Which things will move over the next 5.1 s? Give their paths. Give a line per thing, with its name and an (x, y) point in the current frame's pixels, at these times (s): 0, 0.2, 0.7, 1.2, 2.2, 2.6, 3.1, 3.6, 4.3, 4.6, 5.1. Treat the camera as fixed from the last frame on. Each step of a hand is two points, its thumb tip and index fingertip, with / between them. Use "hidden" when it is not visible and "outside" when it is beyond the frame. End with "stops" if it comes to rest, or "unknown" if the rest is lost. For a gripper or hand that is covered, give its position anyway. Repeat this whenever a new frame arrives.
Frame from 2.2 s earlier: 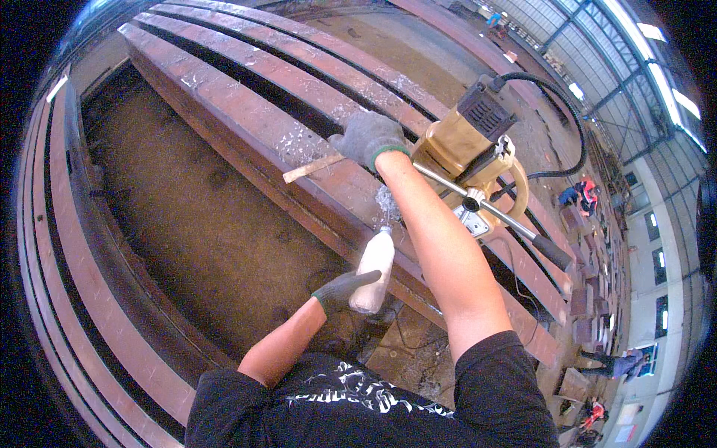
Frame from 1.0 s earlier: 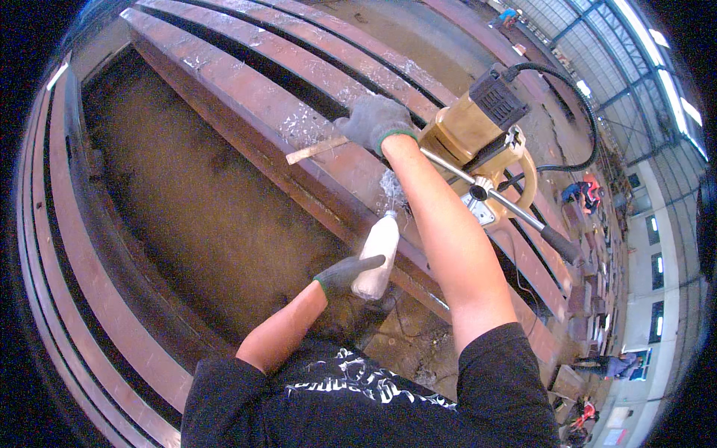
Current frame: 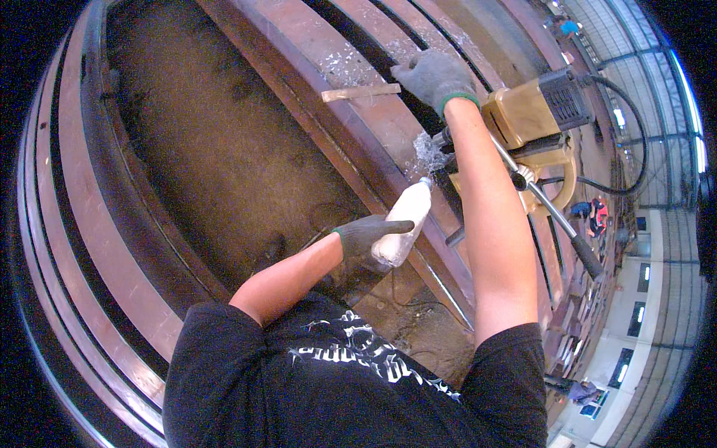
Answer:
plastic bottle of white coolant: (403, 222) (402, 218) (391, 216) (342, 174) (137, 325) (149, 328) stops
flat wooden stick: (361, 92) (361, 92) (361, 92) (361, 92) (361, 92) (361, 92) (361, 92) (375, 95) (436, 147) (423, 153) (419, 177)
yellow magnetic drill with feed handles: (533, 140) (532, 138) (530, 137) (524, 135) (526, 151) (528, 150) (529, 147) (518, 156) (512, 160) stops
left hand: (411, 225)/(406, 236) (409, 219)/(408, 230) (399, 224)/(399, 222) (348, 199)/(336, 171) (159, 288)/(134, 295) (168, 305)/(145, 305) (243, 232)/(225, 219) (348, 102)/(335, 84) (421, 163)/(413, 159) (402, 162)/(395, 156) (377, 188)/(378, 178)
right hand: (397, 68)/(412, 69) (397, 66)/(414, 67) (395, 57)/(417, 61) (597, 286)/(589, 273) (499, 221)/(494, 201) (501, 217)/(495, 214) (478, 209)/(477, 214) (463, 205)/(456, 211) stops

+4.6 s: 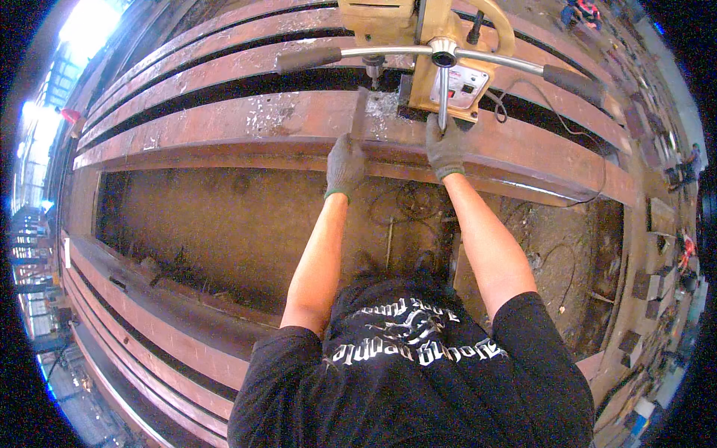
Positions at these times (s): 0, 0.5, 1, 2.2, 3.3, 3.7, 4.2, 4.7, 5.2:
flat wooden stick: (358, 118) (378, 134) (372, 133) (281, 136) (302, 131) stops
yellow magnetic drill with feed handles: (431, 43) (435, 44) (434, 44) (434, 45) (419, 35) (380, 54) (366, 69) (375, 66) (407, 103)
left hand: (355, 139)/(350, 137) (361, 172)/(356, 164) (355, 167)/(351, 156) (296, 156)/(289, 156) (227, 84)/(214, 85) outside outside outside (349, 1)/outside
right hand: (428, 116)/(433, 123) (431, 116)/(438, 127) (431, 118)/(438, 126) (434, 115)/(439, 120) (436, 134)/(453, 131) (471, 112)/(476, 107) (466, 92)/(480, 88) (478, 89)/(496, 86) (546, 41)/(536, 27)

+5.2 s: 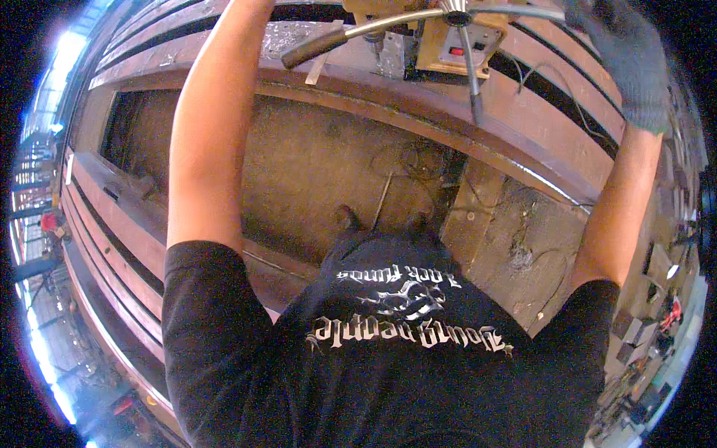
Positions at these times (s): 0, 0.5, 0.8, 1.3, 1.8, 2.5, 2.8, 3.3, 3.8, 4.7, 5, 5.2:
yellow magnetic drill with feed handles: (435, 25) (442, 38) (447, 38) (444, 45) (441, 26) (435, 40) (437, 45) (432, 23) (433, 22) outside outside outside
left hand: outside outside outside outside outside outside outside outside outside (511, 82)/(480, 39) (496, 35)/(476, 28) outside
right hand: outside (467, 90)/(473, 89) (484, 91)/(492, 96) (536, 74)/(549, 71) (529, 75)/(545, 80) (506, 73)/(522, 74) (504, 73)/(516, 65) (534, 63)/(551, 63) (546, 47)/(571, 58) (534, 42)/(563, 58) (539, 48)/(569, 62) (536, 41)/(566, 57)

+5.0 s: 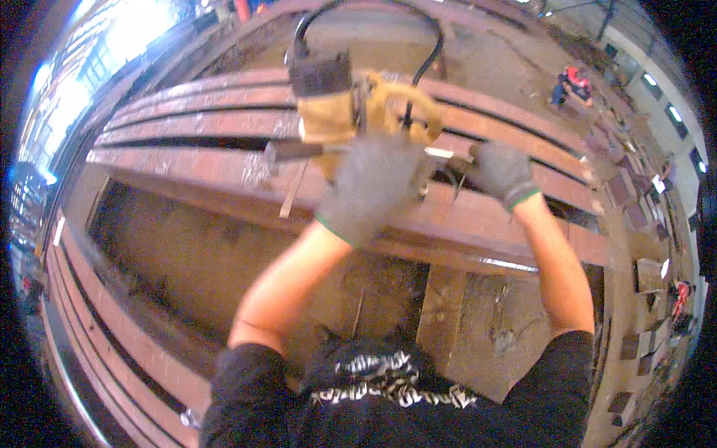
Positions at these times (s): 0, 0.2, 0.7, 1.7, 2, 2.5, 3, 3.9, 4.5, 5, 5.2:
plastic bottle of white coolant: (192, 419) (192, 419) (192, 419) (192, 419) (192, 419) (192, 419) (192, 419) (217, 413) (280, 290) (354, 257) (355, 261)
yellow magnetic drill with feed handles: (361, 121) (360, 136) (366, 150) (373, 127) (376, 125) (372, 130) (360, 173) (327, 145) (331, 126) (342, 126) (338, 128)
left hand: (417, 168)/(402, 166) (317, 157)/(300, 149) (316, 112)/(301, 96) (335, 158)/(330, 162) (333, 162)/(330, 163) (329, 162)/(323, 164) (329, 170)/(322, 145) (225, 394)/(206, 428) (299, 288)/(280, 280) (358, 253)/(365, 248) (363, 252)/(371, 250)
right hand: (454, 163)/(482, 163) (450, 159)/(478, 160) (457, 164)/(482, 166) (475, 154)/(506, 160) (487, 145)/(506, 151) (492, 143)/(506, 147) (258, 124)/(282, 88) (234, 203)/(238, 178) (208, 207)/(219, 184) (216, 202)/(227, 185) (222, 204)/(233, 184)

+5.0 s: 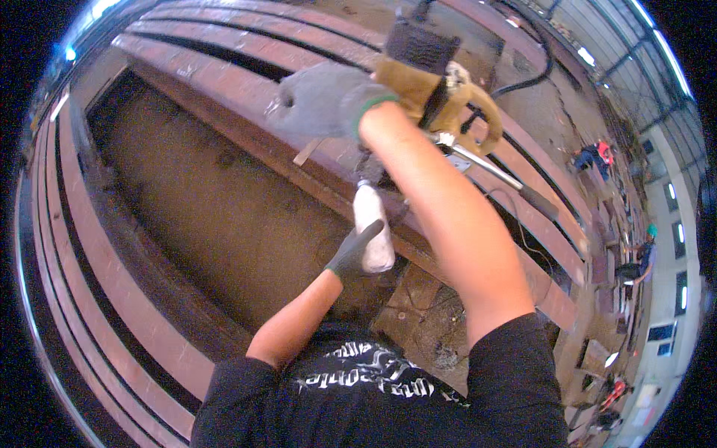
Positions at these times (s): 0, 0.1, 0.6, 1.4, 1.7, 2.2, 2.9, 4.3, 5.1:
plastic bottle of white coolant: (373, 226) (375, 230) (379, 232) (380, 232) (384, 232) (381, 237) (377, 255) (386, 230) (385, 230)
yellow magnetic drill with feed handles: (437, 106) (435, 106) (435, 102) (450, 123) (446, 116) stops
left hand: (374, 224)/(378, 221) (381, 225)/(383, 226) (384, 226)/(389, 231) (384, 233)/(391, 233) (388, 230)/(393, 231) (388, 232)/(396, 236) (381, 227)/(391, 230) (394, 230)/(398, 231) (393, 230)/(397, 229)
right hand: (278, 117)/(291, 106) (284, 121)/(298, 107) (282, 122)/(300, 104) (292, 125)/(310, 113) (294, 123)/(309, 109) (288, 124)/(310, 110) (283, 127)/(298, 109) (291, 129)/(315, 119) (296, 130)/(314, 121)

